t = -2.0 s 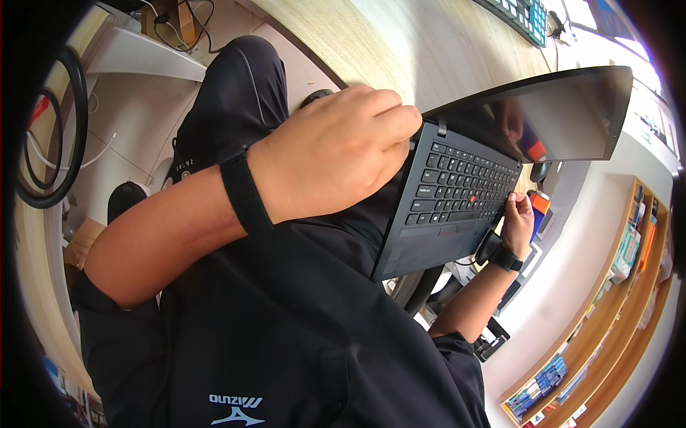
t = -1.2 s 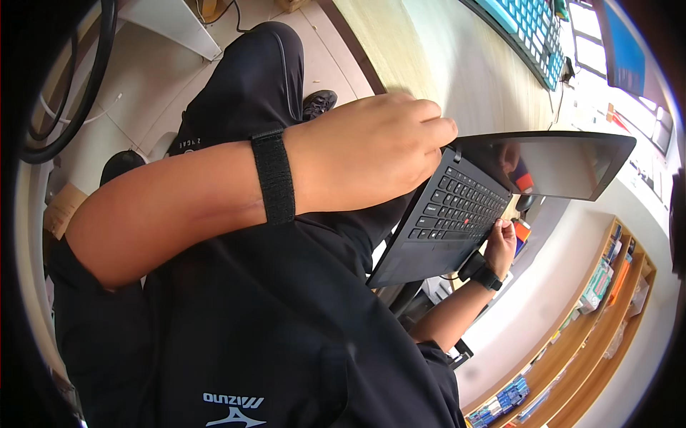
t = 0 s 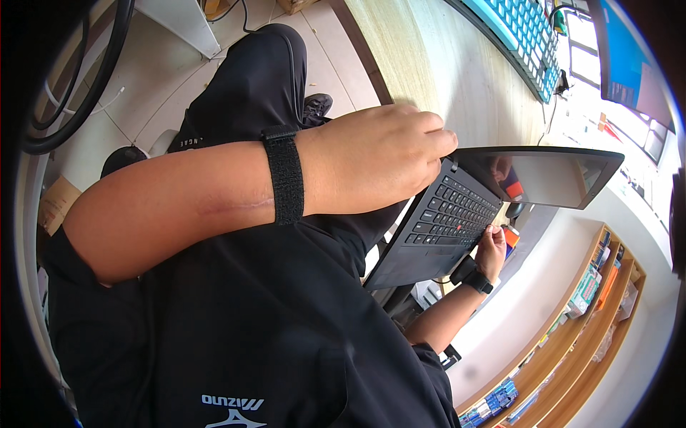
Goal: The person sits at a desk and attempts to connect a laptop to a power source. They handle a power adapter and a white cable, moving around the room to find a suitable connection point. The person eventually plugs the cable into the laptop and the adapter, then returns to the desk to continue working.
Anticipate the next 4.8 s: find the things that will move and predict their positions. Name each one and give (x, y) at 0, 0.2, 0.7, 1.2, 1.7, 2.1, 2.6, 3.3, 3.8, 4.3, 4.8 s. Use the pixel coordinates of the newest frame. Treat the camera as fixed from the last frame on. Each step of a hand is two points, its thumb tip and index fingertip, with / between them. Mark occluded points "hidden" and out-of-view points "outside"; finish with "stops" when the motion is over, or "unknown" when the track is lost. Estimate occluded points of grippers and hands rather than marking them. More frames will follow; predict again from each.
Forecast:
left hand: (412, 176)/(419, 163) (415, 179)/(416, 168) (419, 178)/(417, 169) (420, 174)/(414, 167) (416, 175)/(409, 165) (412, 174)/(401, 167) (399, 167)/(389, 157) (406, 177)/(396, 170) (407, 182)/(399, 174) (409, 181)/(403, 172) (403, 177)/(401, 167)

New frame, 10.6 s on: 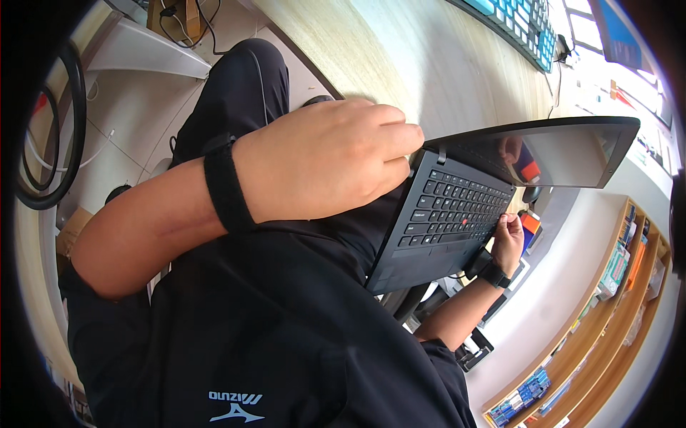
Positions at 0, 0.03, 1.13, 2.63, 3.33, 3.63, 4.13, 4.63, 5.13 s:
black ThinkPad laptop: (479, 189) (479, 189) (450, 159) (520, 166) (528, 149) stops
black power adapter with cable: (411, 172) (411, 172) (369, 150) (241, 296) hidden hidden hidden hidden hidden
left hand: (379, 177)/(374, 167) (379, 177)/(374, 167) (349, 158)/(350, 142) (290, 297)/(298, 287) unknown
right hand: (503, 214)/(503, 218) (503, 214)/(503, 218) (485, 224)/(503, 211) (352, 262)/(411, 220) (272, 278)/(272, 267) (292, 240)/(263, 200) (295, 282)/(296, 281) (236, 319)/(255, 328) (227, 356)/(235, 367)

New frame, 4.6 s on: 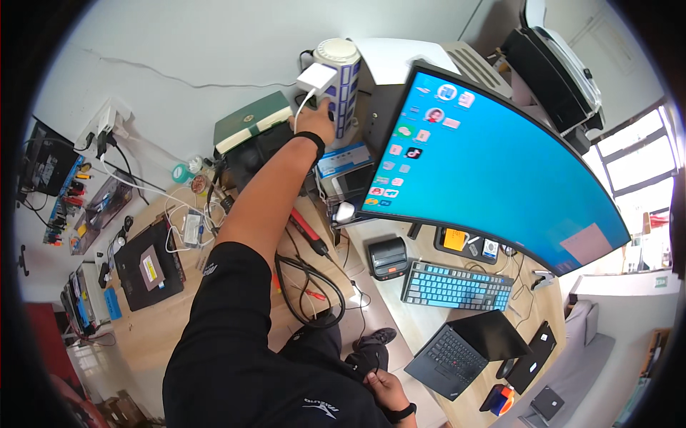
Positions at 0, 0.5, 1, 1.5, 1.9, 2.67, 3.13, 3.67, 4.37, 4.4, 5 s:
black power adapter with cable: (309, 103) (348, 245) (342, 373) (280, 404) (142, 426) outside outside outside outside outside outside
left hand: (333, 124)/(323, 97) (352, 251)/(356, 223) (337, 367)/(360, 373) (239, 424)/(301, 409) outside/(136, 425) outside/(159, 421) outside outside outside outside unknown
right hand: (368, 374)/(365, 381) (368, 375)/(361, 384) (360, 380)/(358, 383) outside/(312, 414) (299, 419)/(300, 414) (142, 424)/(151, 427) outside outside unknown

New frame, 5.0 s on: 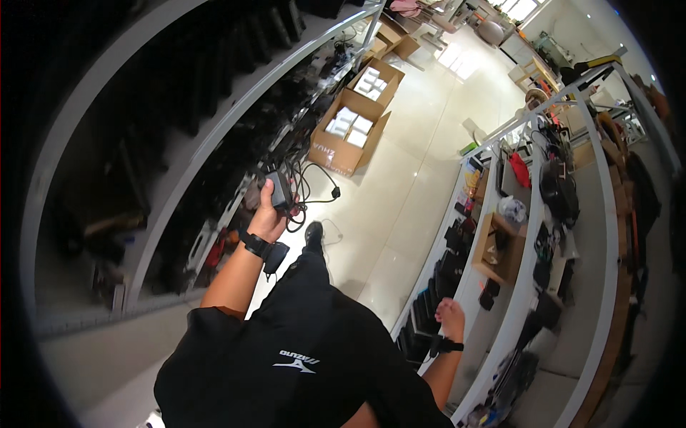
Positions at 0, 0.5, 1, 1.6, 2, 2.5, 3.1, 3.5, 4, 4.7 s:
black power adapter with cable: (279, 192) (311, 85) (311, 74) hidden hidden hidden hidden hidden hidden hidden
left hand: (265, 177)/(291, 183) (303, 72)/(314, 80) (323, 68)/(311, 87) (383, 105)/(373, 97) (422, 92)/(421, 93) (401, 135)/(413, 143) (346, 237)/(359, 256) (303, 240)/(285, 245) (334, 283)/(332, 281) (317, 368)/(318, 368)
right hand: (442, 304)/(440, 302) (432, 272)/(430, 277) (464, 206)/(463, 223) (466, 127)/(463, 131) (465, 36)/(461, 39) (412, 183)/(405, 193) (400, 198)/(392, 201) (338, 194)/(337, 196) (327, 249)/(317, 249) (285, 356)/(288, 356)

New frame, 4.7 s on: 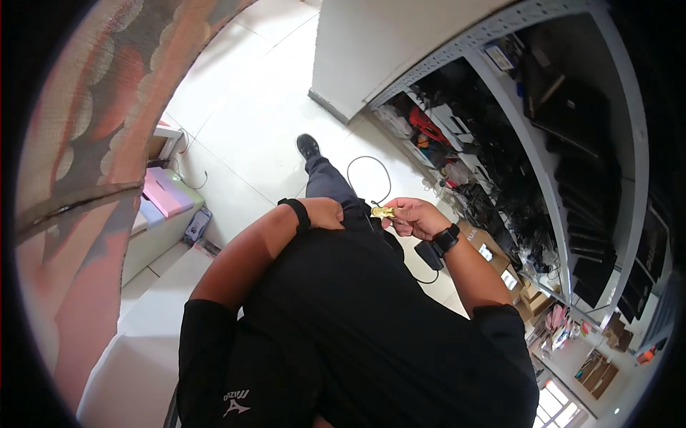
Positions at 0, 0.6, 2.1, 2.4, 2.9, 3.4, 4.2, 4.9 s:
left hand: (341, 229)/(332, 227) (312, 136)/(317, 121) (212, 25)/(220, 31) (154, 18)/(157, 22) (131, 55)/(134, 60) (98, 63)/(104, 61) (58, 90)/(63, 83) unknown
right hand: (393, 211)/(383, 211) (339, 125)/(339, 114) (232, 21)/(244, 19) outside outside (110, 18)/(111, 19) unknown

